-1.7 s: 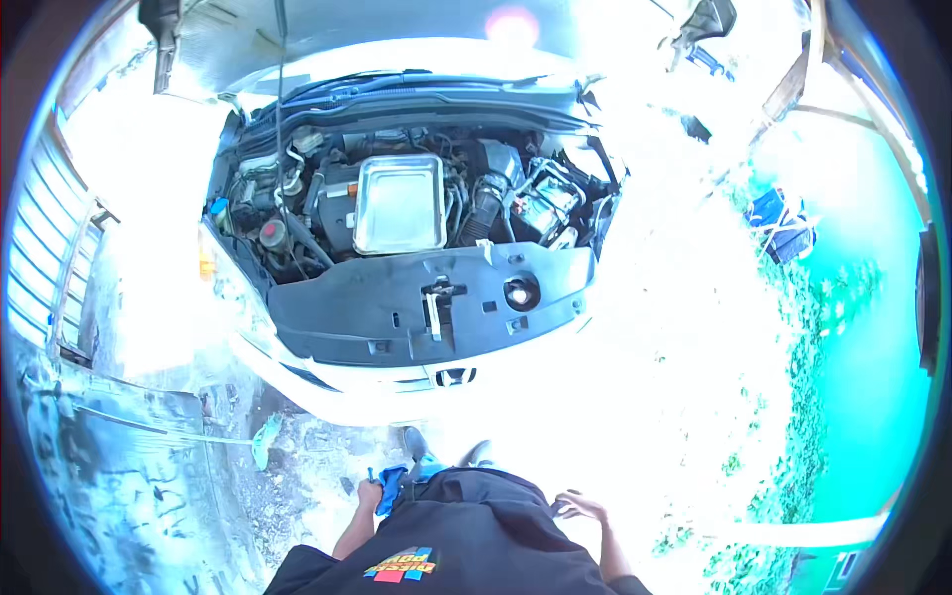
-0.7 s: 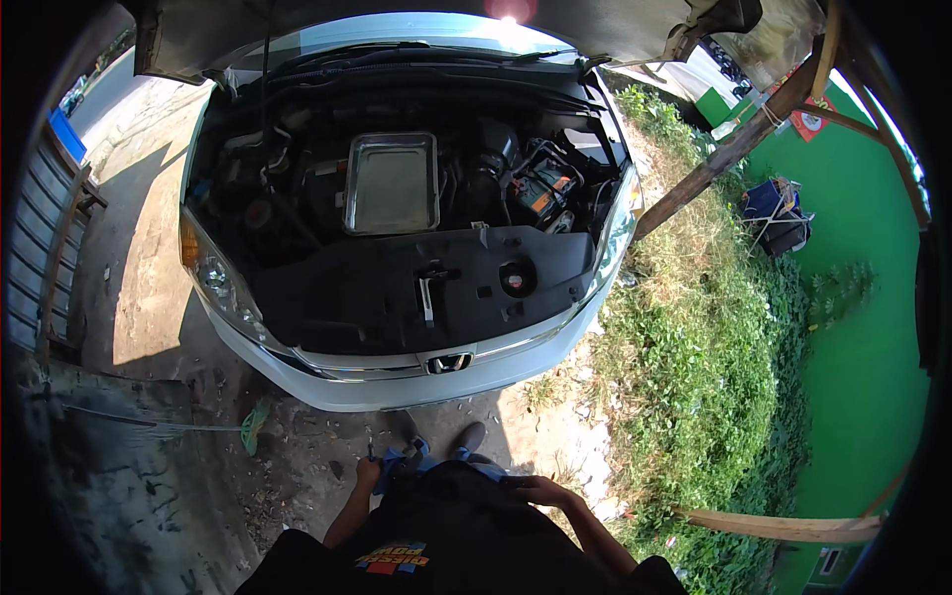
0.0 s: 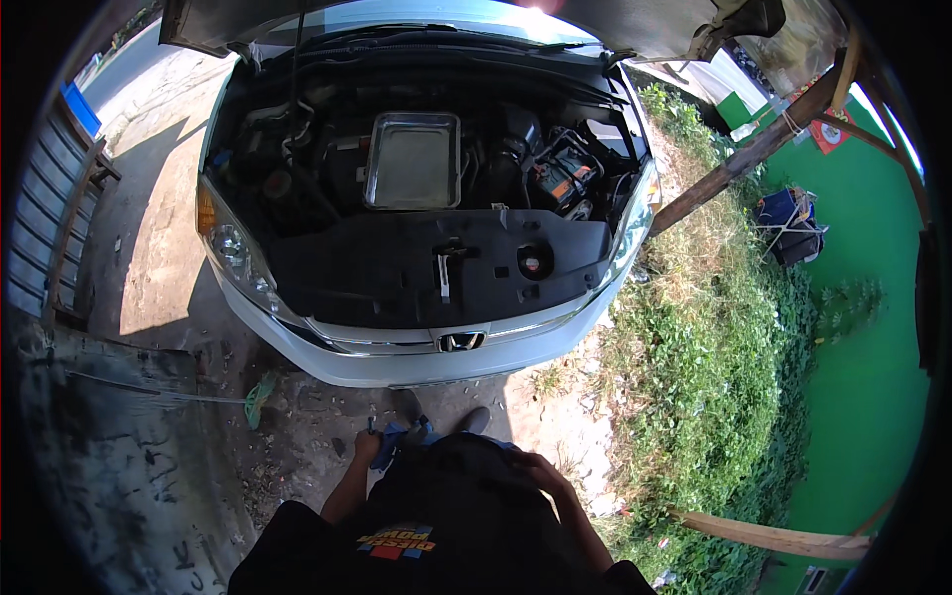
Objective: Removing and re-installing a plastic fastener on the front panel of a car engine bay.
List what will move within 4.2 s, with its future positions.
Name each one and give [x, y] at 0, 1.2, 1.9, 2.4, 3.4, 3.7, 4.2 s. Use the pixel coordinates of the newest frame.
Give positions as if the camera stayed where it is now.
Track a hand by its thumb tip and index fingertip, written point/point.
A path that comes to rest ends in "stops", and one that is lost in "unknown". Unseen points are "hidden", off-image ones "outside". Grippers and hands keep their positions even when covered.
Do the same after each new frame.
blue cloth: [385, 446] [378, 410] [485, 401] [555, 293] [571, 190] stops
screwdriver: [370, 427] [367, 387] [507, 364] [642, 300] [595, 261] [599, 256] [597, 245]
left hand: [380, 433]/[376, 437] [376, 395]/[369, 400] [499, 373]/[505, 354] [573, 259]/[569, 243] [593, 237]/[594, 232] [595, 235]/[595, 230] [597, 230]/[597, 223]
right hand: [514, 467]/[505, 455] [497, 433]/[497, 431] [502, 361]/[504, 348] [653, 301]/[643, 305] [599, 262]/[591, 269] [602, 256]/[595, 263] [602, 246]/[595, 257]

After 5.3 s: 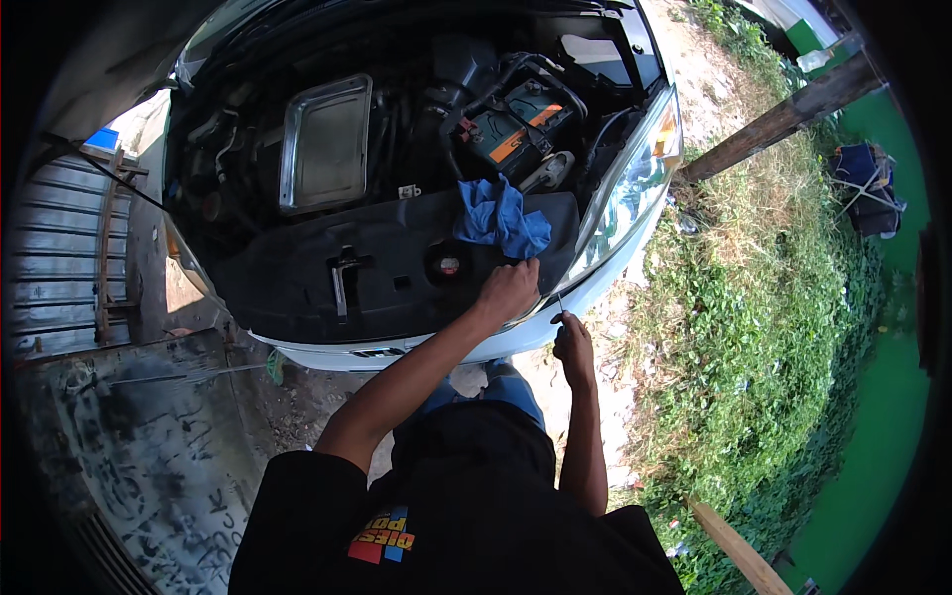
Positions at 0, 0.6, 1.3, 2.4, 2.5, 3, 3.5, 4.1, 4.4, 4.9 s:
screwdriver: [562, 309] [561, 286] [585, 292] [584, 277] [566, 268] [495, 215] [497, 196] [504, 174] [499, 162] [500, 163]
black plastic fastener: hidden [556, 242] [553, 220] [494, 154] [489, 149] [357, 96] [378, 62] stops
left hand: [534, 287]/[529, 270] [550, 260]/[551, 248] [549, 234]/[546, 224] [543, 193]/[532, 198] [482, 147]/[478, 158] [358, 97]/[353, 92] [456, 175]/[457, 164] [480, 163]/[478, 154] [480, 156]/[480, 146] [482, 149]/[483, 140]
right hand: [566, 312]/[553, 323] [565, 289]/[552, 295] [588, 294]/[574, 299] [585, 275]/[570, 280] [574, 273]/[558, 278] [501, 220]/[497, 227] [495, 192]/[502, 206] [504, 171]/[511, 185] [502, 161]/[511, 175] [504, 160]/[507, 178]

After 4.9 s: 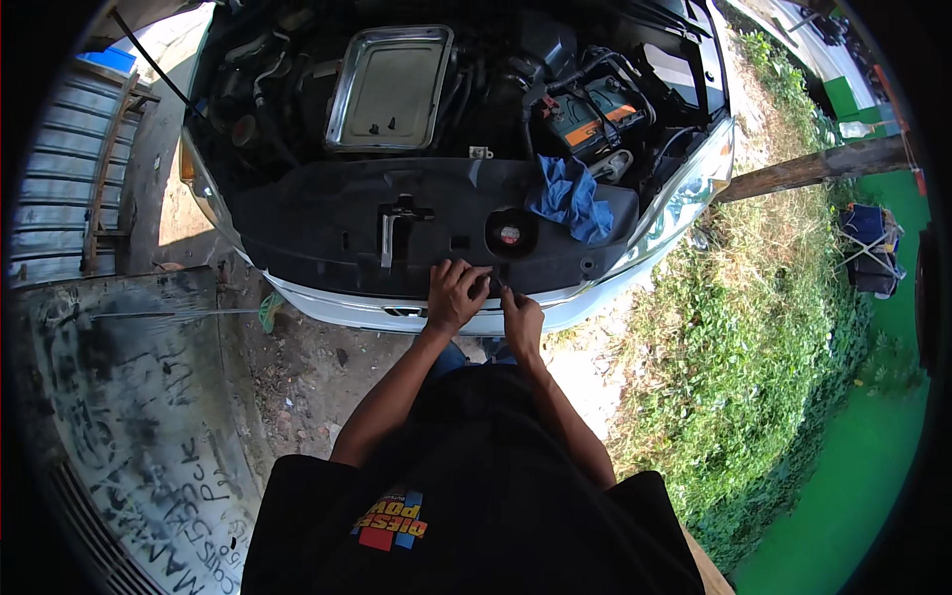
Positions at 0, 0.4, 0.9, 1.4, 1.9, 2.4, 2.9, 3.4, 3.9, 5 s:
screwdriver: [503, 287] [504, 278] [514, 276] [517, 264] [535, 253] [541, 253] [542, 236] [555, 230] [550, 225] [553, 214]
left hand: [487, 279]/[489, 269] [489, 275]/[491, 265] [493, 269]/[494, 257] [499, 256]/[502, 244] [507, 240]/[511, 230] [510, 227]/[513, 220] [523, 219]/[517, 217] [534, 207]/[525, 215] [515, 213]/[514, 210] [534, 198]/[537, 189]
right hand: [507, 288]/[507, 302] [509, 281]/[510, 295] [519, 276]/[521, 292] [524, 265]/[521, 283] [542, 254]/[544, 273] [550, 255]/[546, 277] [549, 238]/[546, 257] [558, 233]/[562, 242] [551, 233]/[556, 243] [555, 217]/[559, 227]

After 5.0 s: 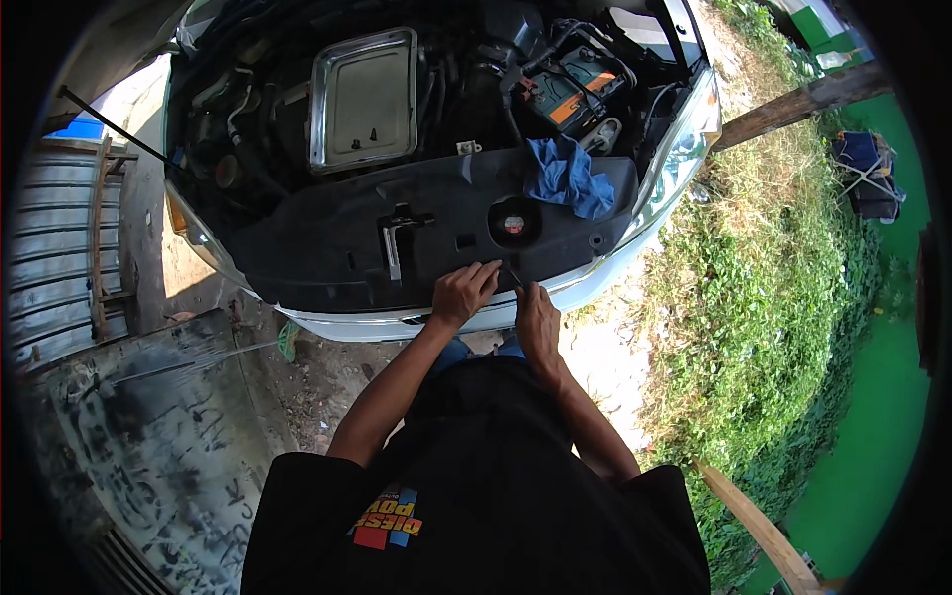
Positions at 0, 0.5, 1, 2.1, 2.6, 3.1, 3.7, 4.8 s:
screwdriver: [519, 284] [521, 274] [521, 271] [524, 255] [532, 246] [529, 242] [536, 231] [546, 208]
left hand: [496, 273]/[498, 264] [499, 267]/[500, 258] [500, 262]/[502, 253] [508, 245]/[509, 237] [518, 236]/[520, 226] [523, 230]/[527, 218] [526, 219]/[531, 206] [532, 196]/[532, 190]
right hand: [521, 289]/[528, 296] [523, 282]/[532, 291] [525, 274]/[533, 284] [529, 260]/[535, 271] [534, 242]/[538, 259] [531, 237]/[525, 257] [533, 232]/[535, 245] [551, 210]/[555, 223]

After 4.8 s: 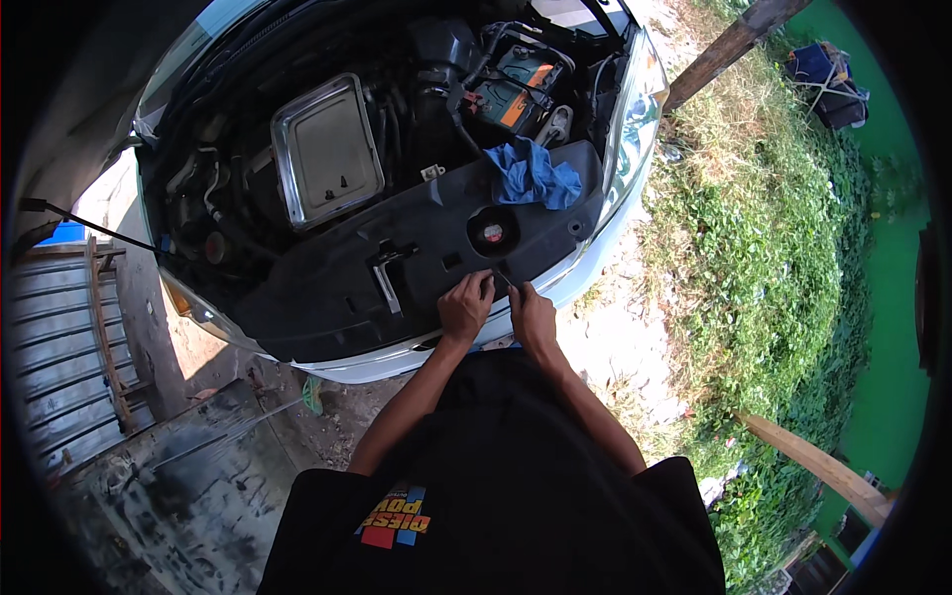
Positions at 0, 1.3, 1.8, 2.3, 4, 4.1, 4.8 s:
screwdriver: [509, 284] [508, 271] [506, 264] [513, 261] [564, 234] [564, 234] [582, 204]
black plastic fastener: [494, 272] [494, 272] [489, 267] [495, 259] [479, 232] stops
left hand: [491, 279]/[489, 272] [492, 268]/[488, 263] [497, 266]/[490, 260] [501, 250]/[493, 254] [508, 225]/[490, 230] [509, 225]/[491, 231] [511, 215]/[496, 225]
right hand: [513, 287]/[521, 295] [511, 274]/[521, 286] [514, 262]/[521, 274] [515, 257]/[520, 274] [568, 231]/[570, 255] [568, 231]/[570, 255] [577, 204]/[577, 211]

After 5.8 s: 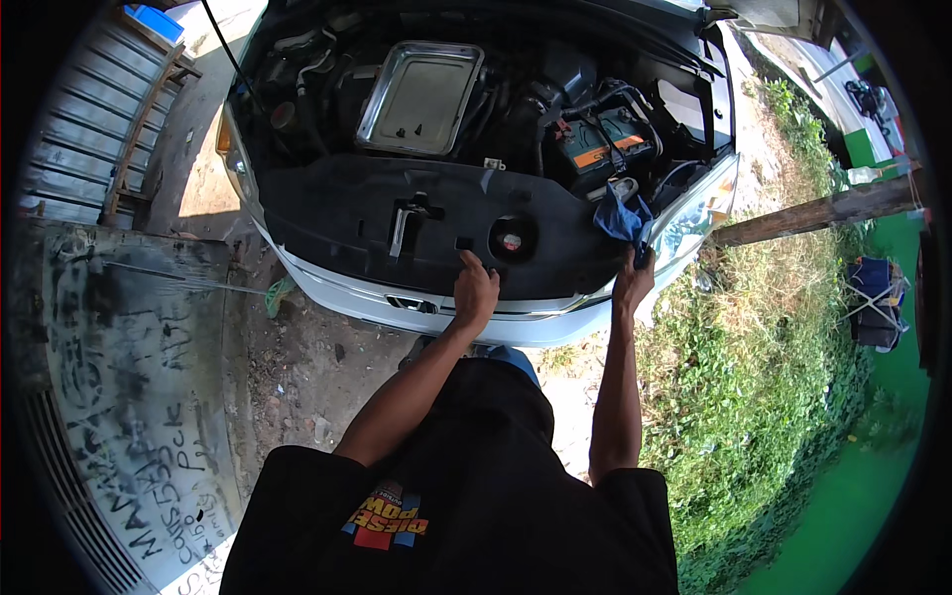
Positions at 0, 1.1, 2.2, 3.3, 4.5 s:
blue cloth: [622, 214] [649, 215] stops
screwdriver: [643, 250] [510, 236] [458, 205] [571, 189] [568, 192]
black plastic fastener: hidden [463, 243] [445, 194] [461, 108] [481, 115]
left hand: [493, 270]/[476, 260] [462, 237]/[469, 253] [444, 189]/[447, 192] [462, 107]/[456, 98] [569, 170]/[562, 162]
right hand: [630, 245]/[643, 244] [483, 248]/[480, 244] [444, 202]/[447, 200] [576, 191]/[576, 202] [572, 190]/[565, 204]

